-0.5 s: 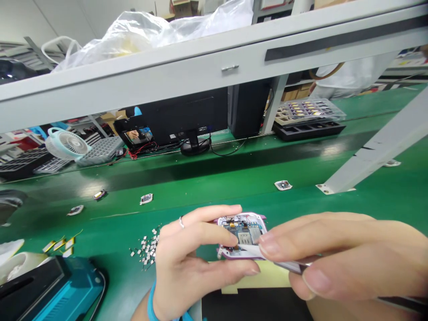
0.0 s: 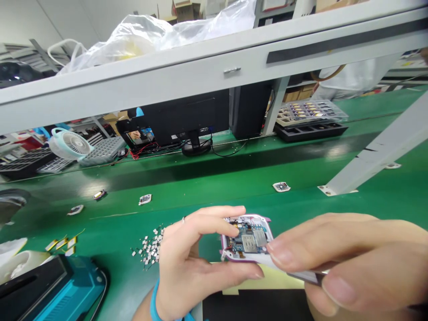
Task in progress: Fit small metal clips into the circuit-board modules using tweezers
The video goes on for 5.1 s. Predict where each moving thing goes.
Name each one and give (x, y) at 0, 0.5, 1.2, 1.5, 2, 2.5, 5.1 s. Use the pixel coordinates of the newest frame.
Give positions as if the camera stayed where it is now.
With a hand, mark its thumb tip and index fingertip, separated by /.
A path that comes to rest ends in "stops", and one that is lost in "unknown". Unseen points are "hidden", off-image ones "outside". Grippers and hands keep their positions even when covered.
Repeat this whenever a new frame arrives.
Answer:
purple-edged circuit-board module: (246, 238) (240, 243) (239, 241) (251, 242) (252, 246) (253, 244) (256, 252)
left hand: (267, 274)/(242, 236) (262, 278)/(244, 246) (253, 266)/(251, 257) (270, 280)/(248, 253) (273, 284)/(249, 246) (276, 289)/(250, 253) (276, 311)/(242, 249)

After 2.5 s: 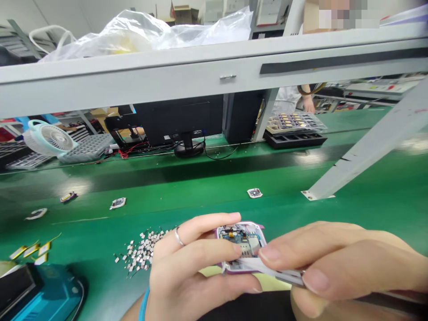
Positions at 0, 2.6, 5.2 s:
purple-edged circuit-board module: (241, 247) (243, 256) (172, 200)
left hand: (262, 292)/(238, 257) (262, 315)/(231, 252) (237, 197)/(236, 191)

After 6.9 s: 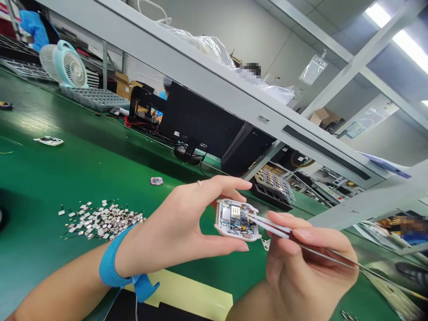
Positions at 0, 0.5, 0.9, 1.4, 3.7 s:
metal tweezers with white tips: (314, 247) (303, 230) (296, 220) (307, 237) hidden
white circuit-board module: (237, 220) (253, 235) (248, 242) (259, 268) (270, 255)
left hand: (242, 244)/(252, 187) (241, 188)/(278, 226) (246, 200)/(271, 236) (256, 280)/(261, 245) (260, 284)/(265, 273)

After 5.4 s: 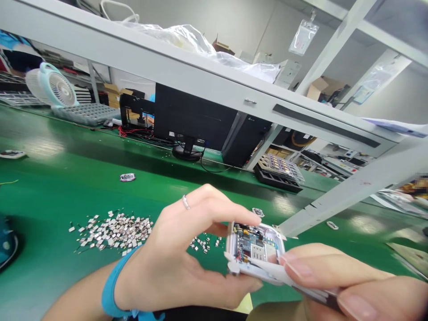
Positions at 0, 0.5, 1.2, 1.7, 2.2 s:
metal tweezers with white tips: hidden hidden (325, 279) (327, 273) (324, 263)
white circuit-board module: (257, 252) (256, 249) (252, 234) (248, 225) (245, 226)
left hand: (255, 280)/(264, 223) (255, 274)/(262, 232) (245, 259)/(240, 242) (241, 245)/(240, 229) (242, 246)/(238, 227)

